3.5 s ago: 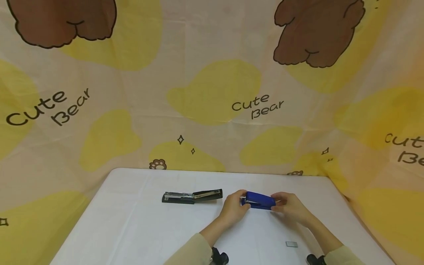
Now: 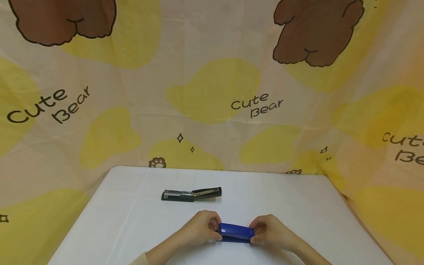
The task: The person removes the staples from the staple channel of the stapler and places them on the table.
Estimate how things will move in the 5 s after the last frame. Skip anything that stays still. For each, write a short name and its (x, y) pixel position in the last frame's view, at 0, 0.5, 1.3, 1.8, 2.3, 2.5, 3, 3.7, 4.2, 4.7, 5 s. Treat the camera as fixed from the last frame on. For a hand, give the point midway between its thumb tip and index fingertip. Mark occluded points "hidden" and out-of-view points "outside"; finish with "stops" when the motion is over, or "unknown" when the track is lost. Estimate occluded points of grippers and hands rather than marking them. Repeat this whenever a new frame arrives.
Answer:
blue stapler: (235, 233) (229, 238) (221, 243) (219, 243) (218, 243) (217, 242) (217, 242) (217, 242) (218, 242) (220, 243) (221, 244)
left hand: (218, 234) (211, 240) (201, 246) stops
right hand: (249, 237) (243, 243) (235, 249) (224, 241) (212, 242) (210, 244) (208, 245) (208, 243) (212, 240) (218, 238) (222, 237)

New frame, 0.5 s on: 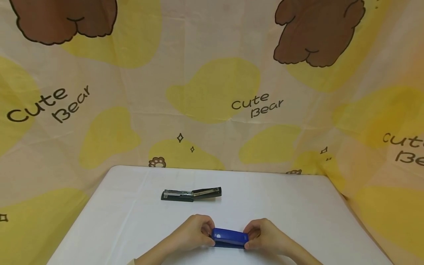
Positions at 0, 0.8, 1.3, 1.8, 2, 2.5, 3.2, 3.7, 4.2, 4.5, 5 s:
blue stapler: (229, 238) (220, 243) (219, 243) (218, 243) (217, 242) (216, 242) (217, 242) (218, 242) (220, 243) stops
left hand: (211, 240) (201, 246) (197, 246) stops
right hand: (243, 243) (235, 249) (224, 242) (212, 242) (210, 244) (208, 245) (208, 243) (212, 240) (218, 238) (222, 237) (230, 236)

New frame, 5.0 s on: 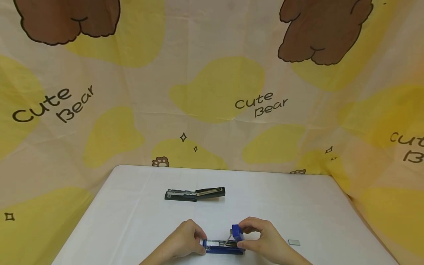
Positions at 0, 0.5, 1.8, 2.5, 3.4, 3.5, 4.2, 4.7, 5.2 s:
blue stapler: (227, 246) (229, 246) (234, 246) (236, 246) (236, 246) (236, 247) (235, 246) (226, 247) (219, 248)
right hand: (234, 236) (242, 237) (259, 240) (263, 247) (266, 233) (265, 231) (240, 241) (225, 246) (219, 249)

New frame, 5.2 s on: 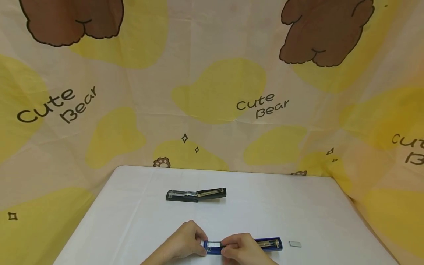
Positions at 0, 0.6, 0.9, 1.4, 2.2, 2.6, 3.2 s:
blue stapler: (220, 249) (218, 249) (218, 249) (215, 250) (214, 249) (223, 248) (235, 248)
silver strip of staples: (215, 244) (214, 244) (214, 244) (213, 243) (213, 243) (222, 239) (246, 234)
right hand: (220, 250) (216, 247) (217, 248) (215, 246) (215, 245) (223, 240) (247, 237)

